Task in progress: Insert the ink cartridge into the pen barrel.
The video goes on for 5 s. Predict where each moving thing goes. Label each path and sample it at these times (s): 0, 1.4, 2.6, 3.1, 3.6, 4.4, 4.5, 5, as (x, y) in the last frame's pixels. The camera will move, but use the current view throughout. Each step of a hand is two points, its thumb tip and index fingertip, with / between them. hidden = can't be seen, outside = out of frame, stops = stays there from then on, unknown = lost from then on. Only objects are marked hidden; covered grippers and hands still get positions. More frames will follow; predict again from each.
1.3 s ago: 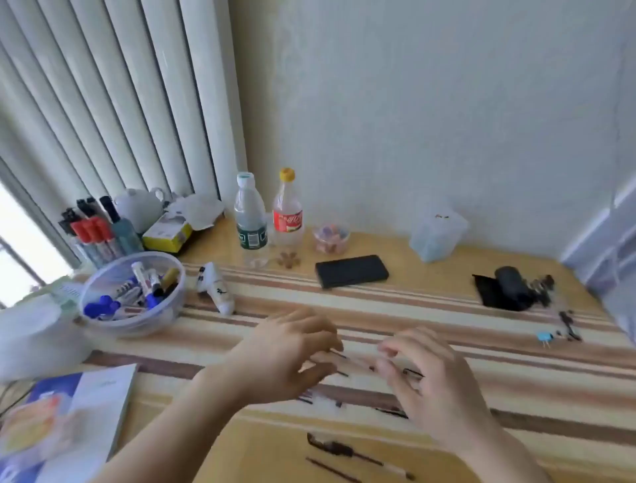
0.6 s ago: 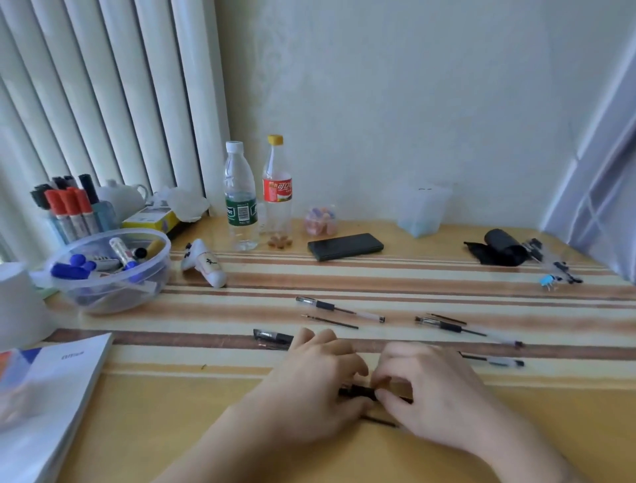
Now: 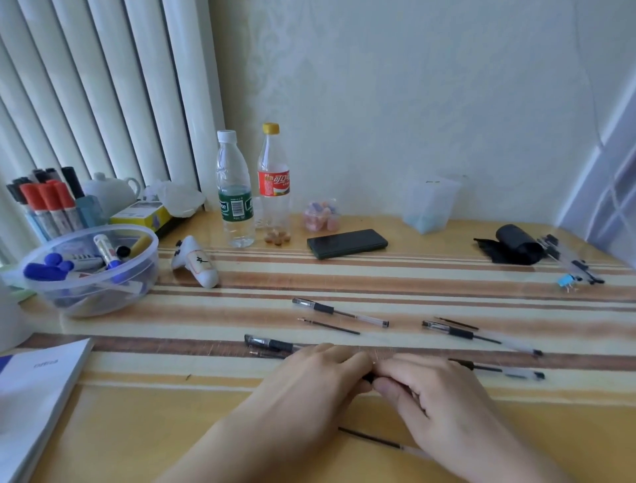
clear gel pen with black grip: (376, 377) (390, 371) (425, 401) (411, 431) (406, 449) (453, 371) (448, 373) (435, 383)
black ink cartridge: (378, 440) (378, 440) (378, 440) (378, 440) (370, 447) (361, 355) (361, 355) (362, 372)
left hand: (376, 376)/(366, 382) (339, 350)/(329, 370) (313, 331)/(306, 347) (338, 368)/(334, 366) (360, 444)/(357, 429) (325, 359)/(326, 354) (327, 360)/(326, 355) (328, 371)/(322, 372)
right hand: (374, 382)/(365, 387) (390, 374)/(385, 364) (398, 432)/(402, 412) (393, 473)/(401, 442) (396, 465)/(408, 450) (428, 360)/(406, 352) (420, 362)/(399, 360) (406, 377)/(394, 376)

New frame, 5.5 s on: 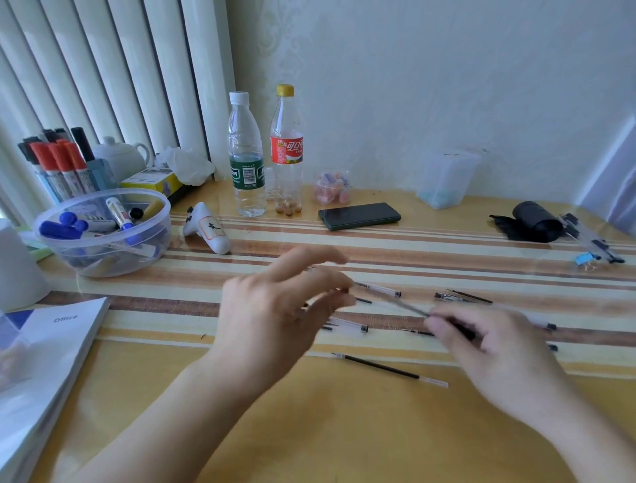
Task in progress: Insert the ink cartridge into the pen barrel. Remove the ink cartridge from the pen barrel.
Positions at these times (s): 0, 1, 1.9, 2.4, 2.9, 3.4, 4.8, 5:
clear gel pen with black grip: (465, 331) (418, 348) (397, 353) (395, 356) (424, 322) (410, 339) (384, 374) (387, 375)
clear gel pen with black grip: (330, 321) (330, 321) (330, 321) (330, 321) (330, 321) (330, 321) (312, 316) (311, 315)
left hand: (352, 286)/(349, 289) (384, 338)/(377, 321) (379, 350)/(382, 318) (359, 346)/(351, 356) (323, 312)/(351, 272) (359, 329)/(374, 262) (307, 304)/(322, 292) (305, 303)/(317, 293)
right hand: (429, 325)/(421, 330) (398, 357)/(373, 328) (392, 365)/(400, 363) (406, 354)/(411, 374) (424, 329)/(420, 321) (408, 346)/(402, 335) (377, 383)/(376, 372) (386, 370)/(386, 362)

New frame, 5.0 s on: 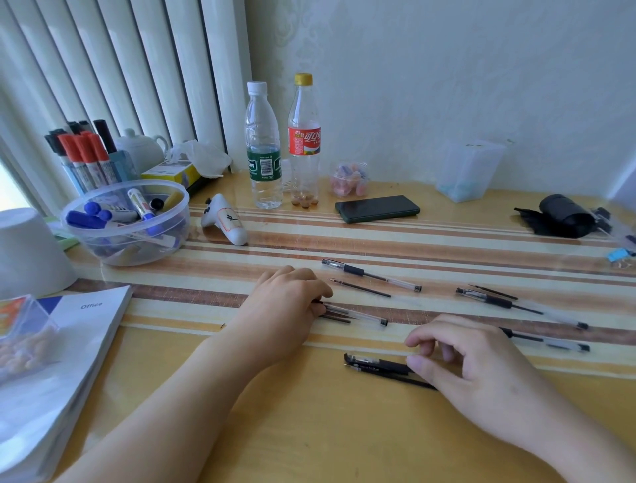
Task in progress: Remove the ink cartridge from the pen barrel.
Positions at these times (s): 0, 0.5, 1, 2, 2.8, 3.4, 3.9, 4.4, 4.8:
clear gel pen with black grip: (332, 307) (363, 305) (402, 329) (420, 321) (423, 334) (474, 301) (470, 302) stops
black ink cartridge: hidden hidden hidden hidden hidden (324, 322) (316, 325) (316, 338) (316, 338)
left hand: (324, 295)/(336, 286) (349, 299)/(354, 302) (380, 329)/(374, 334) (379, 314)/(360, 327) (381, 308)/(360, 332) (297, 317)/(297, 312) (285, 321)/(290, 309) (263, 322)/(271, 302) (313, 309)/(319, 305)
right hand: (408, 364)/(407, 357) (427, 322)/(412, 300) (426, 330)/(401, 323) (447, 321)/(428, 324) (424, 347)/(416, 317) (469, 308)/(471, 310) (465, 309)/(468, 313) (466, 307)/(468, 310) (462, 311)/(464, 311)

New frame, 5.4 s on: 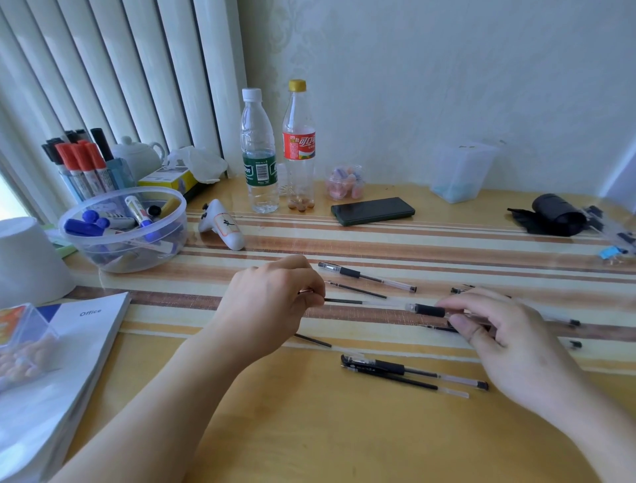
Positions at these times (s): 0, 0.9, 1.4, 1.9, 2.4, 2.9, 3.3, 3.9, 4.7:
clear gel pen with black grip: (455, 315) (447, 323) (449, 321) (446, 324) (442, 309) (433, 328) (435, 325) (433, 343) (423, 340)
black ink cartridge: (350, 302) (351, 309) (352, 309) (354, 311) (397, 275) hidden hidden hidden hidden
left hand: (319, 292)/(320, 295) (312, 289)/(317, 297) (309, 290)/(316, 297) (320, 291)/(321, 297) (341, 270)/(322, 258) (380, 310)/(362, 296) (388, 316)/(366, 304) (396, 338)/(379, 329) (386, 333)/(371, 329)
right hand: (450, 318)/(431, 311) (440, 329)/(418, 322) (442, 327)/(422, 319) (439, 331)/(417, 323) (442, 316)/(427, 323) (422, 336)/(413, 326) (427, 329)/(414, 321) (436, 334)/(412, 323) (429, 339)/(427, 349)

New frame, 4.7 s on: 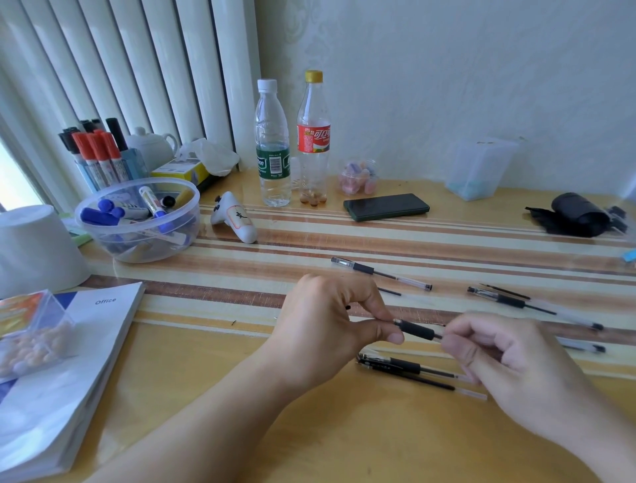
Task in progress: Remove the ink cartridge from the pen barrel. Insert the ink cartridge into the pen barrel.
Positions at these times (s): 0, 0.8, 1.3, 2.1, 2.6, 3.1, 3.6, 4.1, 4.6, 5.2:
clear gel pen with black grip: (443, 339) (446, 329) (449, 317) (449, 323) (437, 331) (350, 298) (329, 314) (295, 295) stops
clear gel pen with black grip: (568, 343) (568, 343) (568, 343) (568, 343) (568, 343) (568, 343) (556, 334) (477, 333) (498, 324) (488, 316)
left hand: (405, 331)/(389, 326) (400, 299)/(385, 316) (363, 305)/(381, 273) (377, 317)/(393, 303) (386, 323)/(407, 294) (312, 284)/(333, 289) (289, 297)/(323, 298) (417, 340)/(412, 324) (410, 330)/(392, 309) (402, 301)/(374, 325)
right hand: (452, 338)/(446, 348) (457, 328)/(455, 363) (446, 320)/(449, 319) (458, 329)/(444, 322) (439, 333)/(428, 329) (515, 289)/(511, 281) (523, 337)/(524, 338) (441, 335)/(431, 332) (459, 329)/(434, 322) (447, 327)/(437, 304)

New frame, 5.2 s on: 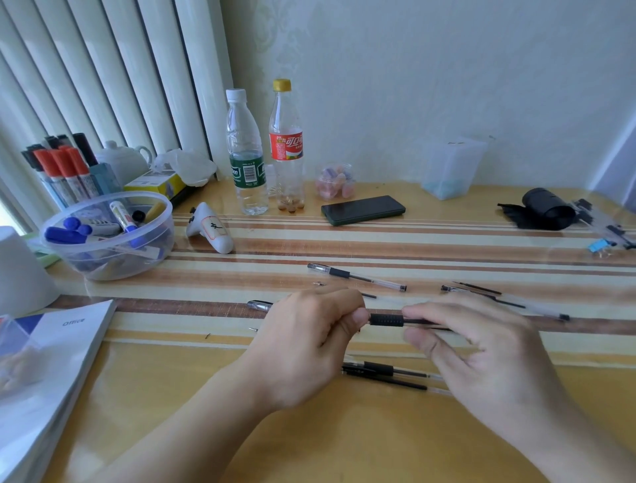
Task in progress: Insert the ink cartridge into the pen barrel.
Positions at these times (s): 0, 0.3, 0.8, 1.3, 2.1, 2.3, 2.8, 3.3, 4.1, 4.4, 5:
clear gel pen with black grip: (415, 322) (414, 326) (425, 334) (524, 302) (489, 333) (505, 322) (487, 320) (475, 336) (499, 303) (500, 307) (490, 335)
black ink cartridge: (466, 332) (466, 332) (466, 332) (466, 332) (466, 332) (455, 330) (427, 310) (407, 330) (403, 296) (403, 299) (396, 325)
black ink cartridge: hidden hidden hidden (405, 322) (446, 345) (440, 324) stops
left hand: (367, 305)/(341, 330) (364, 302)/(342, 330) (367, 313)/(362, 333) (345, 303)/(347, 319) (356, 309)/(357, 324) (356, 309)/(355, 322) (361, 307)/(357, 317) (366, 327)/(362, 330) (340, 296)/(342, 311) (342, 300)/(340, 315) (340, 317)/(334, 325)
right hand: (410, 329)/(403, 306) (414, 342)/(429, 326) (406, 352)/(405, 321) (459, 309)/(454, 300) (457, 338)/(464, 346) (469, 327)/(471, 329) (459, 320)/(450, 318) (430, 337)/(428, 332) (473, 302)/(446, 285) (471, 303)/(445, 292) (462, 322)/(437, 332)

